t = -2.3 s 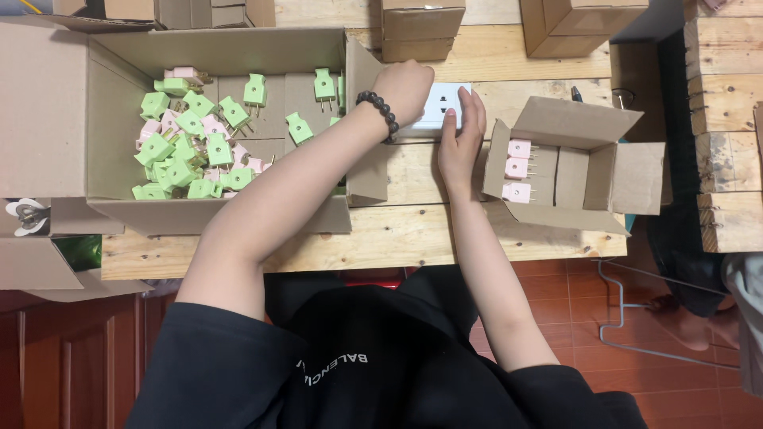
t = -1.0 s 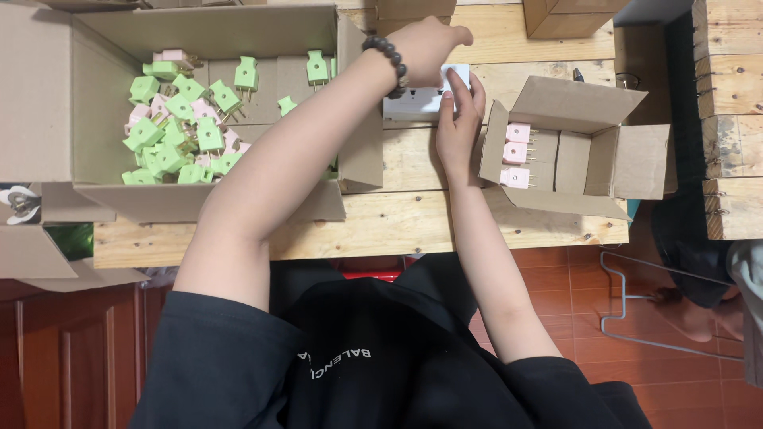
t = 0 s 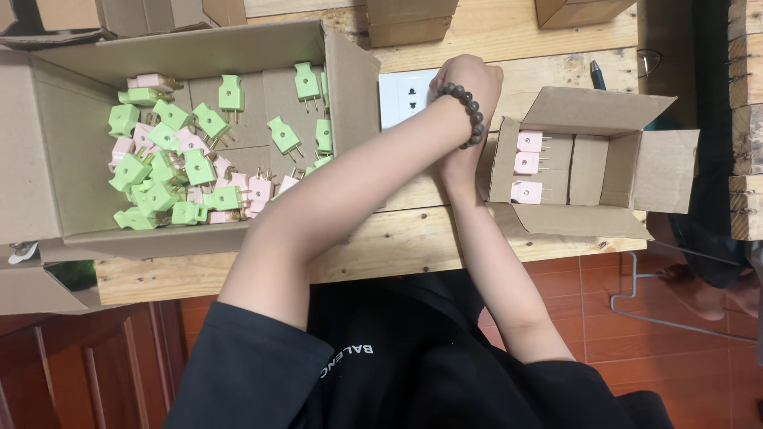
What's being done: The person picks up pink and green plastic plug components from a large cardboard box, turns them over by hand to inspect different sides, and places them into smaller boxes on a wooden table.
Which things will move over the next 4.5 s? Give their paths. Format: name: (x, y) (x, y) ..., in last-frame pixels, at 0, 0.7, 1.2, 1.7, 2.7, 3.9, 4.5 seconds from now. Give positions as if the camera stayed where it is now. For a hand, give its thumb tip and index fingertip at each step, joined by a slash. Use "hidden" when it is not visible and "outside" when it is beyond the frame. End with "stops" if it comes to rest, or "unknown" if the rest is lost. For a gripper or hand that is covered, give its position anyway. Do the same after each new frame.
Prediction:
pink plastic plug: hidden (453, 68) (399, 190) (544, 153) (528, 157) (523, 173) (523, 173)
left hand: (475, 116)/(480, 81) (459, 97)/(452, 65) (420, 214)/(408, 170) (434, 256)/(436, 220) (434, 254)/(441, 232) (273, 189)/(284, 175) (273, 200)/(272, 184)
right hand: (456, 119)/(482, 82) (460, 114)/(463, 76) (450, 197)/(433, 155) (542, 176)/(556, 147) (540, 160)/(552, 145) (386, 207)/(385, 195) (386, 206)/(385, 196)

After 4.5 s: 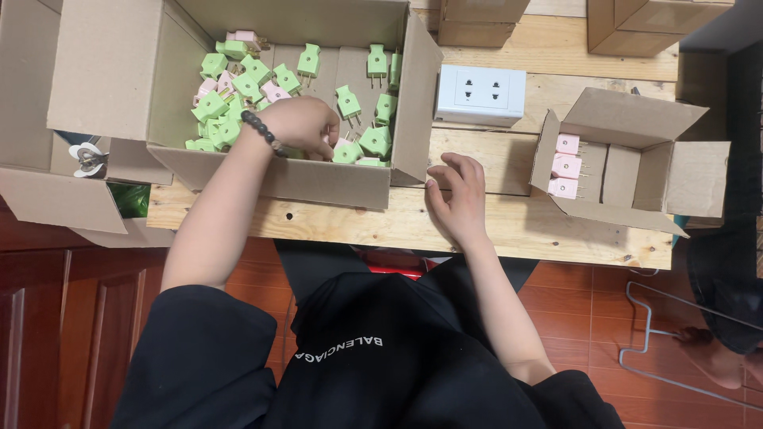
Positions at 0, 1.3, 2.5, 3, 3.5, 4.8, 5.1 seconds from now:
pink plastic plug: hidden (509, 109) (513, 106) (517, 82) (515, 79) (488, 62) (489, 71)
left hand: (329, 158)/(330, 145) (482, 124)/(507, 56) (474, 109)/(488, 70) (480, 108)/outside (486, 81)/(500, 7) (483, 95)/outside (497, 97)/outside
right hand: (430, 181)/(431, 172) (436, 179)/(438, 168) (523, 145)/(527, 105) (521, 123)/(550, 77) (524, 125)/(567, 81) (503, 75)/(514, 38) (478, 88)/(479, 51)

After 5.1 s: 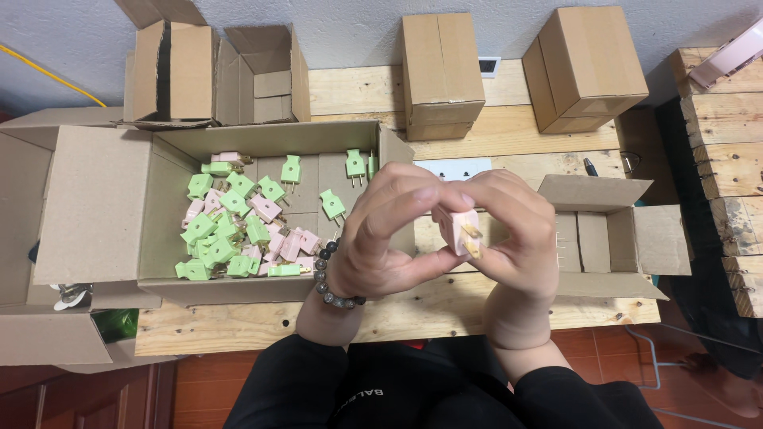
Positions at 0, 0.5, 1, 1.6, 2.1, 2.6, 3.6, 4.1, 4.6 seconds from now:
pink plastic plug: (461, 228) (458, 224) (462, 218) (458, 213) (461, 223) (473, 218) (457, 228) (470, 226) (487, 224)
left hand: (472, 243)/(428, 196) (469, 246)/(421, 186) (464, 244)/(417, 194) (464, 238)/(452, 188) (463, 228)/(463, 201) (463, 218)/(464, 190) (457, 257)/(431, 199) (475, 259)/(460, 217) (457, 250)/(460, 198)
right hand: (454, 238)/(448, 196) (455, 239)/(456, 197) (476, 213)/(486, 184) (481, 218)/(486, 184) (449, 251)/(486, 201) (477, 253)/(503, 204) (458, 250)/(468, 197) (456, 218)/(465, 183) (495, 247)/(516, 192)

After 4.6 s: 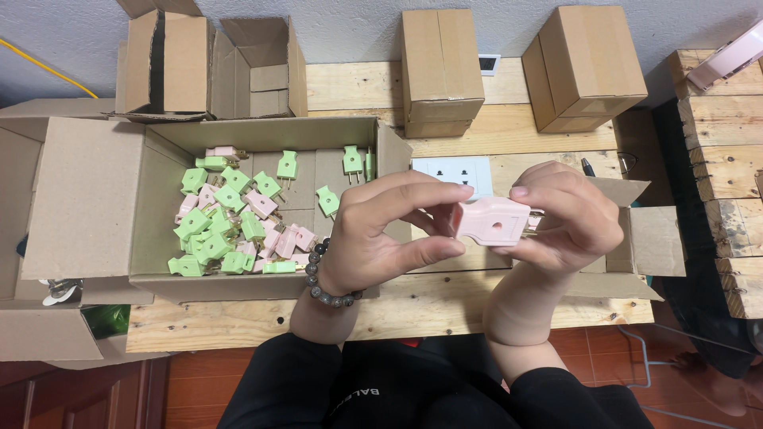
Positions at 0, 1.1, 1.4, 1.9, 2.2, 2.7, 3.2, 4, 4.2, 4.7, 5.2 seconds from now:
pink plastic plug: (491, 222) (485, 203) (469, 205) (487, 210) (484, 204) (469, 215) (473, 199) (466, 217) (476, 213) (453, 225) (444, 211)
left hand: (462, 248)/(465, 195) (451, 209)/(453, 184) (447, 197)/(457, 169) (455, 236)/(431, 165) (454, 229)/(430, 167) (467, 233)/(458, 215) (471, 213)/(476, 184) (455, 219)/(446, 210) (462, 228)/(455, 204) (469, 249)/(453, 190) (467, 252)/(449, 176)
right hand: (499, 245)/(520, 190) (505, 235)/(569, 182) (478, 241)/(541, 213) (512, 250)/(566, 186) (509, 238)/(564, 182) (468, 219)/(481, 186) (481, 240)/(481, 182) (482, 223)/(483, 181) (495, 219)/(484, 188) (468, 198)/(434, 209) (432, 172)/(450, 153)

